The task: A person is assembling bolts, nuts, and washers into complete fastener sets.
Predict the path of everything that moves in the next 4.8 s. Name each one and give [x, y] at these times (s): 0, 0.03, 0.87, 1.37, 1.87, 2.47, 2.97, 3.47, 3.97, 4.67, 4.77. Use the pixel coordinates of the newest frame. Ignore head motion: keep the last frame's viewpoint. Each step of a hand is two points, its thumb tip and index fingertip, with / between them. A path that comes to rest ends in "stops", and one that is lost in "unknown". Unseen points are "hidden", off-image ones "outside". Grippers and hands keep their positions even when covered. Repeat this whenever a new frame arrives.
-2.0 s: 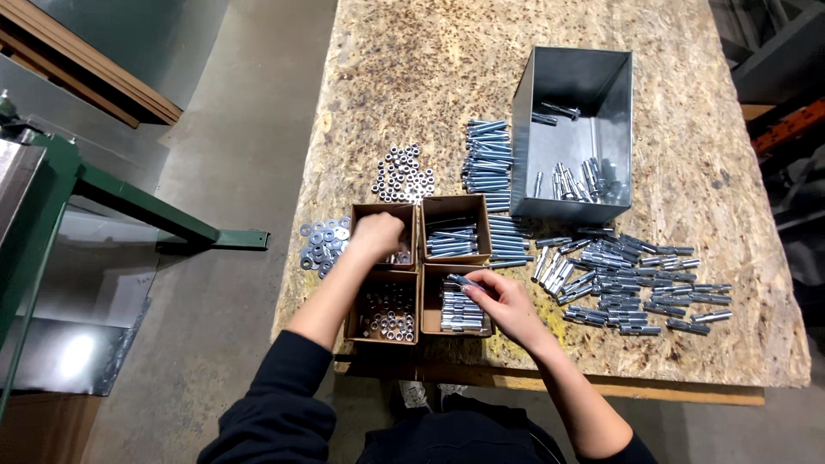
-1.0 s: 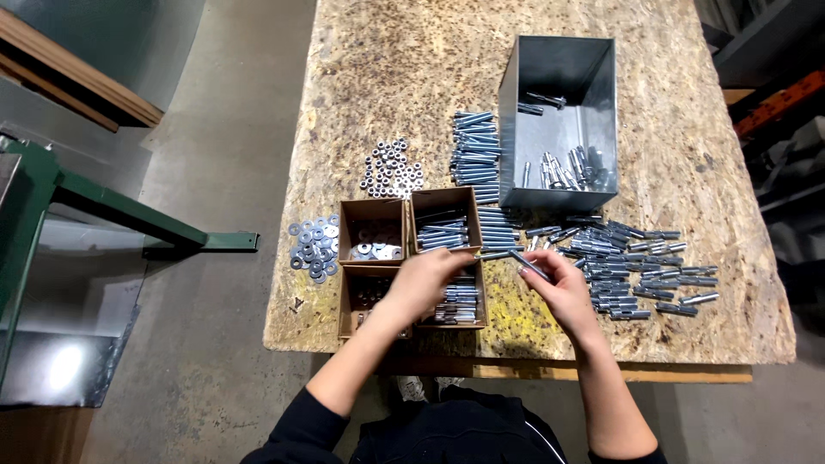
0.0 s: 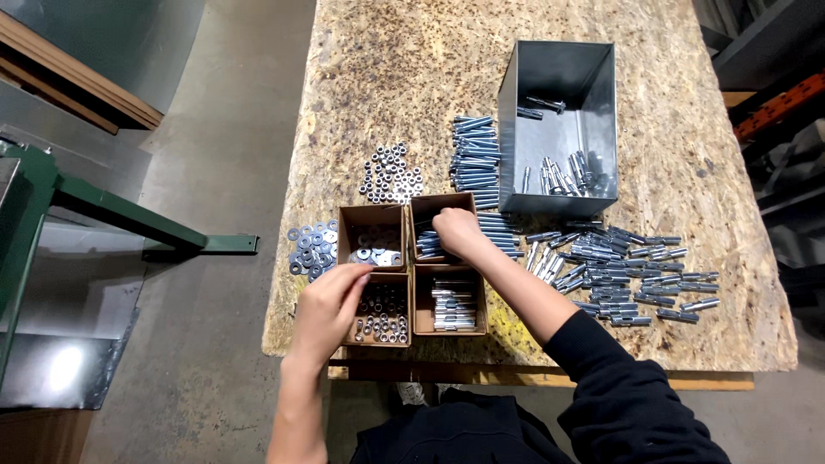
steel anchor bolt: [545, 104] [545, 104] [545, 104] [546, 102] [554, 117] [548, 187] [443, 261] [383, 283] [377, 280] [392, 271] [393, 272]
left hand: [367, 280]/[376, 274] [362, 280]/[372, 274] [423, 199]/[429, 194] unknown
right hand: [445, 231]/[442, 231] [445, 233]/[443, 231] [563, 167]/[559, 164] [552, 114]/[547, 99] [561, 125]/[561, 120] [542, 190]/[543, 188] [444, 270]/[433, 261] [391, 283]/[379, 278] [383, 281]/[369, 277] [399, 277]/[388, 267] [400, 276]/[389, 266]

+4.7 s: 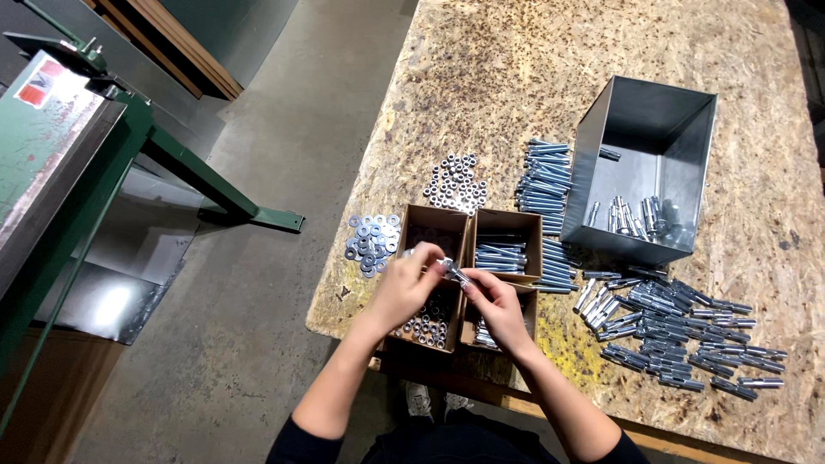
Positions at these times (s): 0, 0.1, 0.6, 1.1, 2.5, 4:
steel anchor bolt: [459, 276] [460, 277] [451, 279] [457, 288] [511, 284] [614, 326]
left hand: [441, 264]/[438, 275] [445, 270]/[443, 264] [448, 259]/[434, 297] [444, 267]/[439, 285] [439, 237]/[439, 239] [511, 307]/[517, 305]
right hand: [463, 282]/[454, 271] [464, 282]/[455, 271] [462, 285]/[456, 274] [459, 295]/[460, 281] [499, 294]/[498, 277] [594, 327]/[605, 306]

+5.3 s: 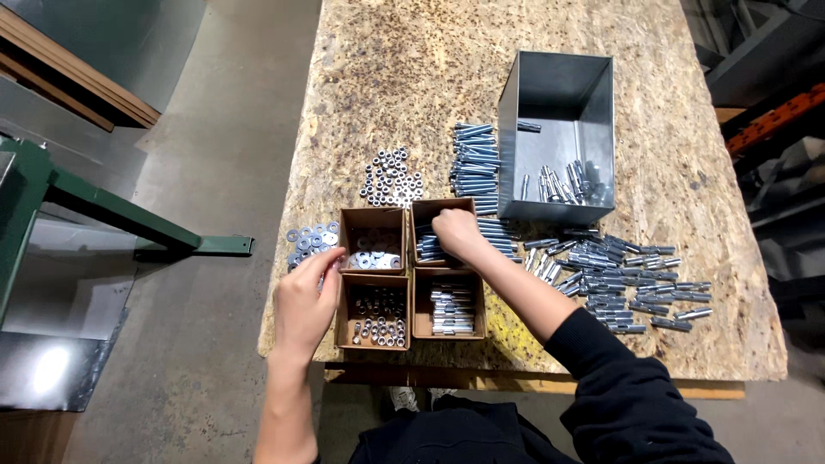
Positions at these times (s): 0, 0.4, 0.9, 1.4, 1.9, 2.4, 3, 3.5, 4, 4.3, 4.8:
steel anchor bolt: [528, 126] [528, 126] [528, 126] [528, 126] [523, 133] [570, 141] [501, 212] [440, 267] [409, 281] [402, 277] [395, 279]
left hand: [333, 264]/[346, 252] [374, 243]/[387, 232] [413, 195]/[420, 189] [424, 169]/[432, 168] [423, 183]/[428, 183] [456, 160]/[464, 158] [487, 209]/[487, 208] [430, 255]/[429, 257] [401, 267]/[396, 276] [396, 253]/[384, 276] [378, 263]/[373, 282]
right hand: [445, 232]/[441, 231] [465, 231]/[462, 223] [556, 166]/[551, 162] [526, 144]/[531, 123] [534, 146]/[528, 138] [567, 156]/[564, 154] [507, 221]/[494, 212] [449, 270]/[434, 266] [421, 282]/[406, 282] [408, 281]/[398, 272] [406, 286]/[398, 275]

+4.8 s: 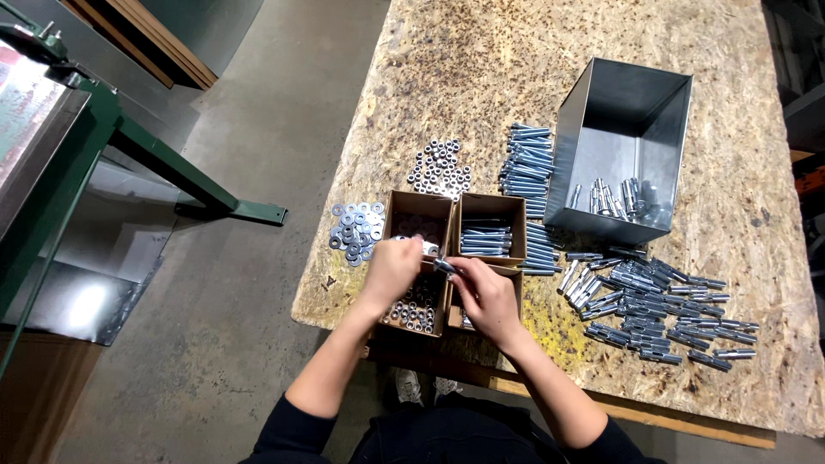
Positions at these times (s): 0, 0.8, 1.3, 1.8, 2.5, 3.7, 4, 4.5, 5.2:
steel anchor bolt: [445, 267] [469, 290] [479, 285] [502, 286] [568, 295] [528, 280] hidden hidden hidden
steel anchor sleeve: hidden [470, 291] [481, 287] [501, 288] [484, 267] hidden hidden hidden hidden
left hand: [427, 249]/[418, 267] [450, 305]/[453, 281] [421, 250]/[416, 229] [446, 240]/[441, 228] [490, 255]/[492, 250] [503, 287]/[509, 286] [477, 231]/[484, 230] [494, 224]/[488, 226] [491, 173]/[491, 173]
right hand: [453, 276]/[447, 264] [473, 301]/[464, 286] [486, 300]/[475, 288] [500, 299]/[493, 282] [554, 307]/[557, 284] [528, 305]/[528, 275] [616, 294]/[620, 268] [639, 243]/[640, 229] [570, 163]/[562, 163]

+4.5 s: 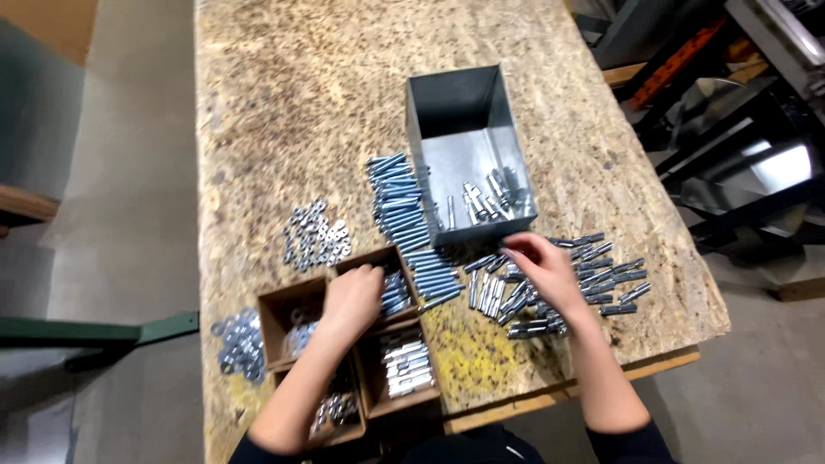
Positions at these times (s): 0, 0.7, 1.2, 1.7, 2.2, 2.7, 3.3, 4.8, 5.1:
steel anchor bolt: hidden [428, 177] [463, 175] [472, 280] [396, 359] [348, 387] [315, 387] [357, 412] [371, 387]
left hand: [375, 285]/[371, 288] [348, 238]/[349, 237] [349, 239]/[351, 236] [407, 291]/[407, 265] [369, 348]/[377, 358] [323, 396]/[325, 386] [302, 370]/[302, 408] [343, 433]/[342, 389] [319, 375]/[316, 356]
right hand: [506, 255]/[502, 240] [432, 180]/[426, 182] [458, 183]/[461, 177] [476, 287]/[462, 275] [413, 363]/[398, 350] [365, 388]/[350, 378] [335, 394]/[319, 386] [375, 408]/[360, 395] [383, 399]/[368, 386]

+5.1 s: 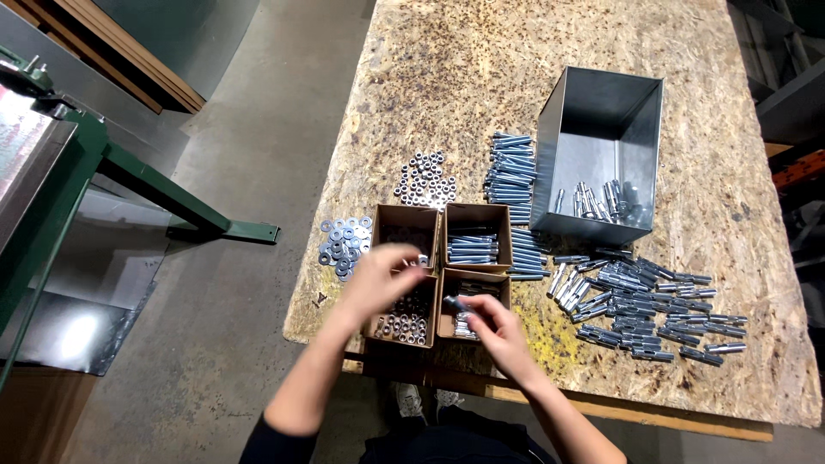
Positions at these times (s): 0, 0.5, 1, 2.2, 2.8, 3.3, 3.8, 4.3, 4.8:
steel anchor bolt: [460, 305] [481, 306] [497, 297] [485, 234] hidden hidden hidden hidden hidden
steel anchor bolt: hidden hidden hidden hidden hidden hidden hidden [640, 173] [610, 240]
left hand: [425, 274]/[426, 259] [414, 239]/[413, 237] [478, 282]/[485, 274] [411, 260]/[433, 248] [404, 247]/[421, 239] [493, 203]/[503, 197] [539, 196]/[546, 196] [532, 194]/[539, 193] [572, 242]/[572, 232]
right hand: [467, 319]/[458, 303] [489, 317]/[481, 299] [489, 311]/[495, 282] [493, 242]/[488, 231] [495, 230]/[483, 224] [611, 195]/[608, 191] [604, 193]/[613, 188] [637, 184]/[642, 179] [626, 240]/[613, 236]

